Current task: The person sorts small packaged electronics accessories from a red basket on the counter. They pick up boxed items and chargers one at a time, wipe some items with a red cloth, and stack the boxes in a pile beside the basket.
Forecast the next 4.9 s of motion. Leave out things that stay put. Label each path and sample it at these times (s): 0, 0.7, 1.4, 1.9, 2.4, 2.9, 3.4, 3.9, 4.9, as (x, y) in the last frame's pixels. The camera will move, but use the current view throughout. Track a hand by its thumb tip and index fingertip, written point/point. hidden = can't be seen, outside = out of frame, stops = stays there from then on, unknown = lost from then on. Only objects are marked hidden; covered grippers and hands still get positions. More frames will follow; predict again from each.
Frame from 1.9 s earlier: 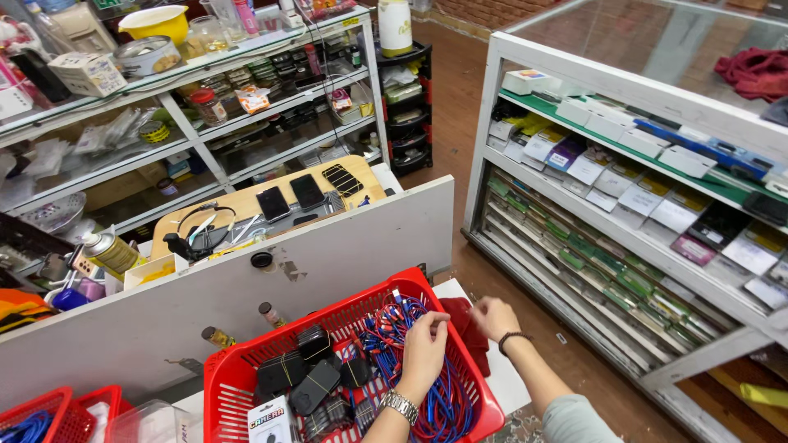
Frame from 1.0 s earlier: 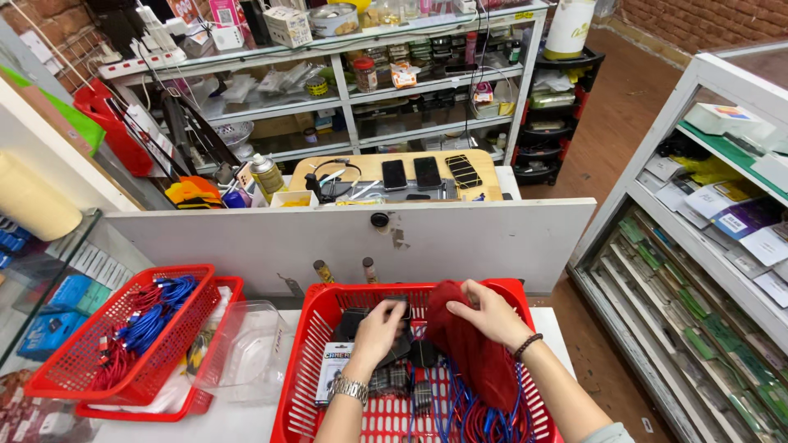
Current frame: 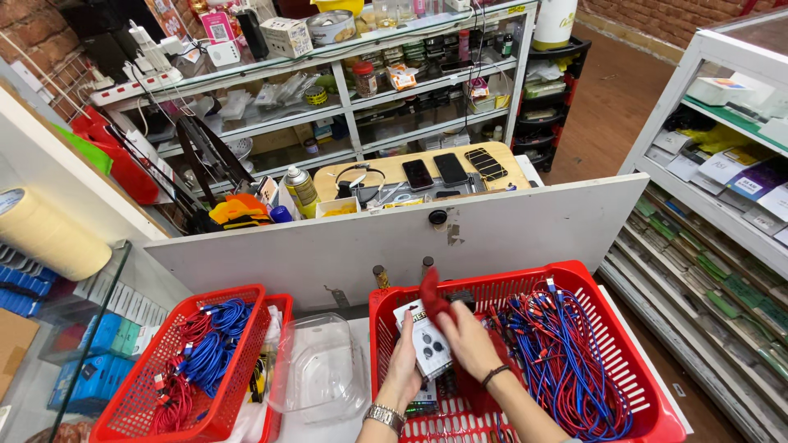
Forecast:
dark red cloth: (446, 322) (459, 328) (480, 324) (481, 320) (475, 321) (574, 313) (545, 321) (512, 319) (512, 313)
white camera lens protector box: (425, 338) (430, 323) (451, 309) (463, 311) (470, 298) (498, 330) (503, 342) stops
white camera lens protector box: hidden hidden hidden (465, 364) (465, 364) (465, 364) (451, 356) (452, 319) (504, 300)
left hand: (402, 307)/(436, 308) (437, 335)/(421, 301) (448, 315)/(432, 305) (427, 294)/(438, 291) (421, 275)/(434, 276) (472, 311)/(451, 301) (439, 358)/(400, 339) (426, 307)/(412, 301) (467, 287)/(477, 288)
right hand: (442, 313)/(453, 312) (443, 313)/(442, 302) (476, 260)/(469, 259) (480, 278)/(467, 275) (467, 308)/(459, 295) (569, 280)/(562, 281) (541, 291)/(532, 290) (499, 299)/(484, 304) (500, 285)/(495, 267)

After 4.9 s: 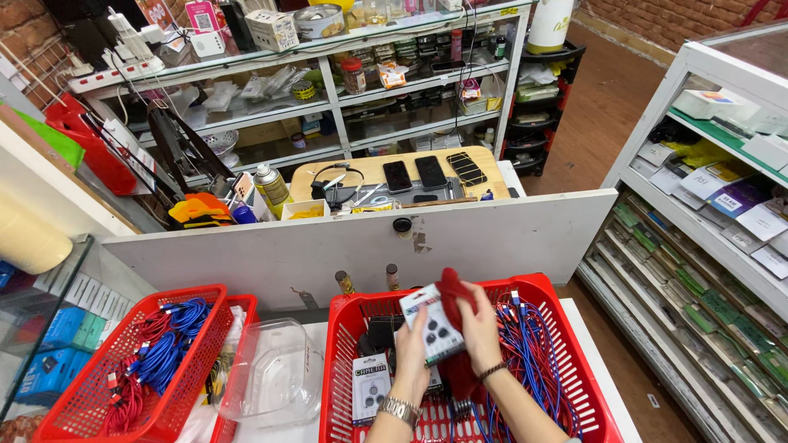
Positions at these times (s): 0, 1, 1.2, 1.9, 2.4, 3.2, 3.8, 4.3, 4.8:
dark red cloth: (459, 332) (487, 340) (487, 332) (474, 322) (451, 348) (495, 356) (504, 340) (490, 335) (430, 324)
white camera lens protector box: (432, 324) (412, 354) stops
white camera lens protector box: (371, 389) (378, 377) (378, 380) (446, 334) (427, 329) (460, 375) stops
camera box with purple picture: hidden hidden hidden (365, 389) (365, 389) (375, 378) (372, 389) (406, 437) (407, 347)
left hand: (419, 303)/(432, 304) (393, 378)/(351, 340) (386, 380)/(351, 341) (432, 318)/(431, 301) (432, 335)/(435, 317) (381, 362)/(350, 337) (367, 357)/(364, 355) (419, 410)/(377, 364) (379, 324)/(358, 297)
right hand: (454, 303)/(451, 284) (480, 290)/(488, 298) (500, 277)/(494, 289) (473, 278)/(469, 272) (439, 308)/(426, 280) (483, 316)/(473, 310) (508, 295)/(502, 287) (491, 300)/(481, 291) (442, 329)/(427, 299)

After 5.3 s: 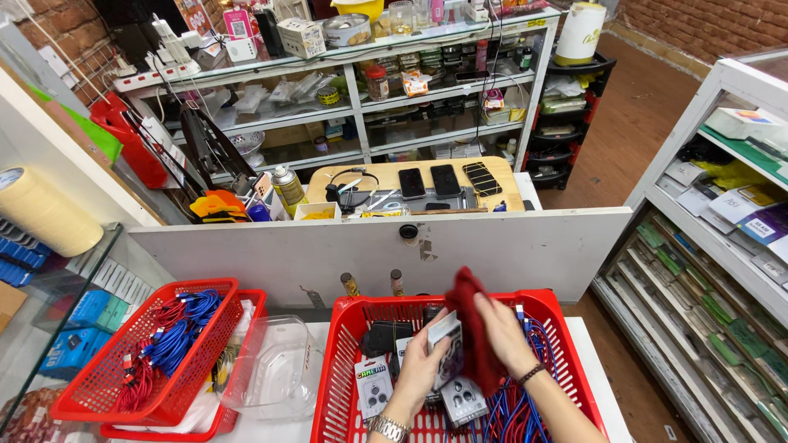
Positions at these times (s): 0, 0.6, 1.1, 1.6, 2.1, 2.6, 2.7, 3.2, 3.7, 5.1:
dark red cloth: (474, 330) (446, 342) (519, 327) (511, 334) (458, 338) (452, 333) (465, 329) (456, 366) (525, 337) (525, 337)
camera box with purple picture: (446, 347) (423, 330) (432, 359) (437, 373) (437, 373) (437, 373) (437, 373) (436, 362) (435, 353) (358, 360)
white camera lens protector box: (373, 386) (373, 386) (373, 386) (372, 377) (410, 388) (408, 345) (429, 339) (430, 347) hidden (383, 339)
left hand: (451, 341)/(449, 313) (419, 306)/(417, 288) (418, 322)/(397, 311) (401, 392)/(364, 355) (412, 356)/(384, 341) (417, 313)/(418, 303) (416, 310)/(422, 304) (428, 318)/(449, 313) (425, 320)/(431, 320) (362, 327)/(380, 327)
right hand: (473, 298)/(461, 298) (441, 323)/(441, 307) (523, 285)/(524, 277) (510, 302)/(512, 297) (460, 318)/(452, 307) (429, 343)/(424, 296) (443, 313)/(445, 284) (440, 313)/(431, 286) (465, 331)/(466, 310) (394, 369)/(409, 333)

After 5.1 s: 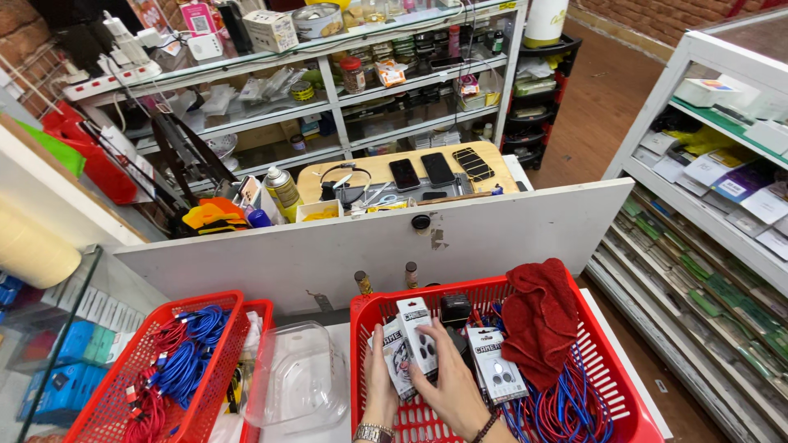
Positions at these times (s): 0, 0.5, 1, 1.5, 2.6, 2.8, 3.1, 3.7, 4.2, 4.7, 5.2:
white camera lens protector box: (496, 365) (496, 365) (487, 347) (496, 353) hidden hidden hidden hidden hidden hidden hidden
camera box with purple picture: (396, 361) (439, 334) (427, 354) (441, 360) (437, 333) (441, 335) (440, 329) (427, 299) (383, 304) (362, 297) (364, 338)
white camera lens protector box: (419, 336) (408, 354) hidden hidden hidden hidden hidden hidden hidden hidden hidden
thin rubber band: hidden hidden hidden hidden hidden hidden hidden hidden (431, 234) (376, 249) (395, 317)
left hand: (379, 326)/(395, 324) (391, 320)/(410, 316) (405, 323)/(403, 322) (422, 328)/(417, 330) (391, 315)/(406, 303) (392, 316)/(414, 304) (394, 314)/(409, 295) (433, 313)/(406, 294) (370, 304)/(382, 298) (344, 306)/(369, 288) (337, 337)/(374, 314)
right hand: (421, 365)/(430, 327) (461, 340)/(448, 332) (488, 376)/(494, 334) (454, 352)/(455, 328) (434, 365)/(443, 298) (441, 370)/(453, 303) (434, 361)/(447, 304) (431, 331)/(428, 299) (423, 228)/(425, 229) (373, 246)/(376, 247) (406, 298)/(408, 308)

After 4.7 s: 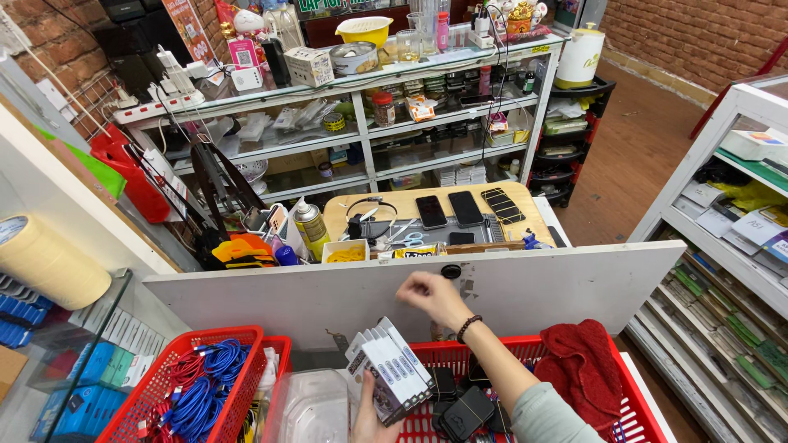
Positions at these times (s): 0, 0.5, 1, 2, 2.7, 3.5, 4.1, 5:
camera box with purple picture: (392, 369) (392, 409) (436, 410) (381, 391) (354, 387) (344, 382) (300, 397) (298, 411)
thin rubber band: (401, 299) (418, 378) (422, 395) hidden hidden hidden hidden hidden
left hand: (364, 360)/(391, 340) (356, 395)/(395, 370) (443, 415)/(426, 356) (370, 376)/(366, 357) (381, 404)/(354, 360) (363, 388)/(337, 349) (312, 396)/(304, 380) (396, 377)/(391, 367)
right hand: (399, 297)/(402, 297) (431, 358)/(432, 369) (441, 406)/(420, 376) (392, 365)/(387, 344) (355, 381)/(363, 317) (356, 365)/(354, 319) (311, 405)/(329, 360) (400, 374)/(397, 357)

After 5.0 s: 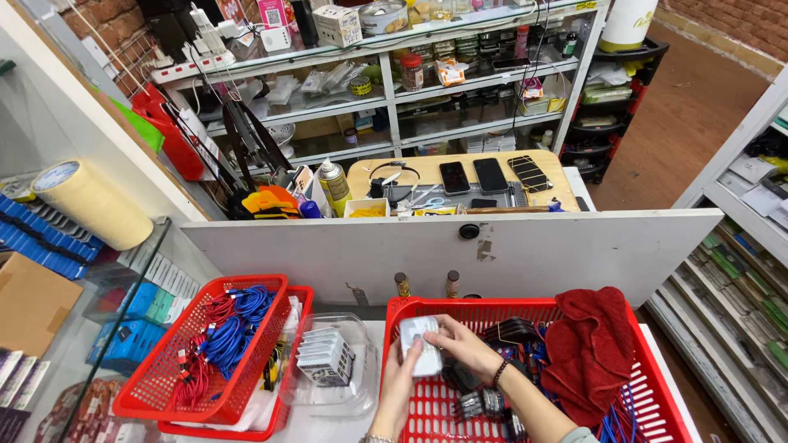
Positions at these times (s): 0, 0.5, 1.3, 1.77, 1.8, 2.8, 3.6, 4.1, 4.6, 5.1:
dark red cloth: (590, 352) (590, 352) (590, 352) (590, 352) (590, 352) (590, 352) (590, 352) (590, 352) (580, 352) (468, 357)
bundle of small grey cases: (421, 345) (435, 346) (430, 352) (433, 340) (433, 340) (436, 369) (423, 340) (427, 370) (426, 376) (449, 357)
thin rubber band: hidden (442, 340) (446, 343) (439, 341) (440, 341) (466, 320) (471, 238) hidden hidden hidden
left hand: (417, 335)/(414, 326) (430, 336)/(444, 337) (426, 349)/(434, 345) (440, 348)/(420, 318) (441, 348)/(420, 318) (435, 362)/(443, 357) (421, 333)/(427, 332) (437, 350)/(421, 346) (421, 360)/(407, 344) (447, 342)/(456, 327)
right hand: (422, 332)/(420, 317) (455, 348)/(462, 346) (458, 321)/(461, 336) (448, 351)/(453, 346) (449, 350)/(453, 348) (477, 294)/(475, 310) (458, 238)/(480, 225) (493, 278)/(496, 271) (588, 320)/(602, 304) (468, 331)/(469, 305)

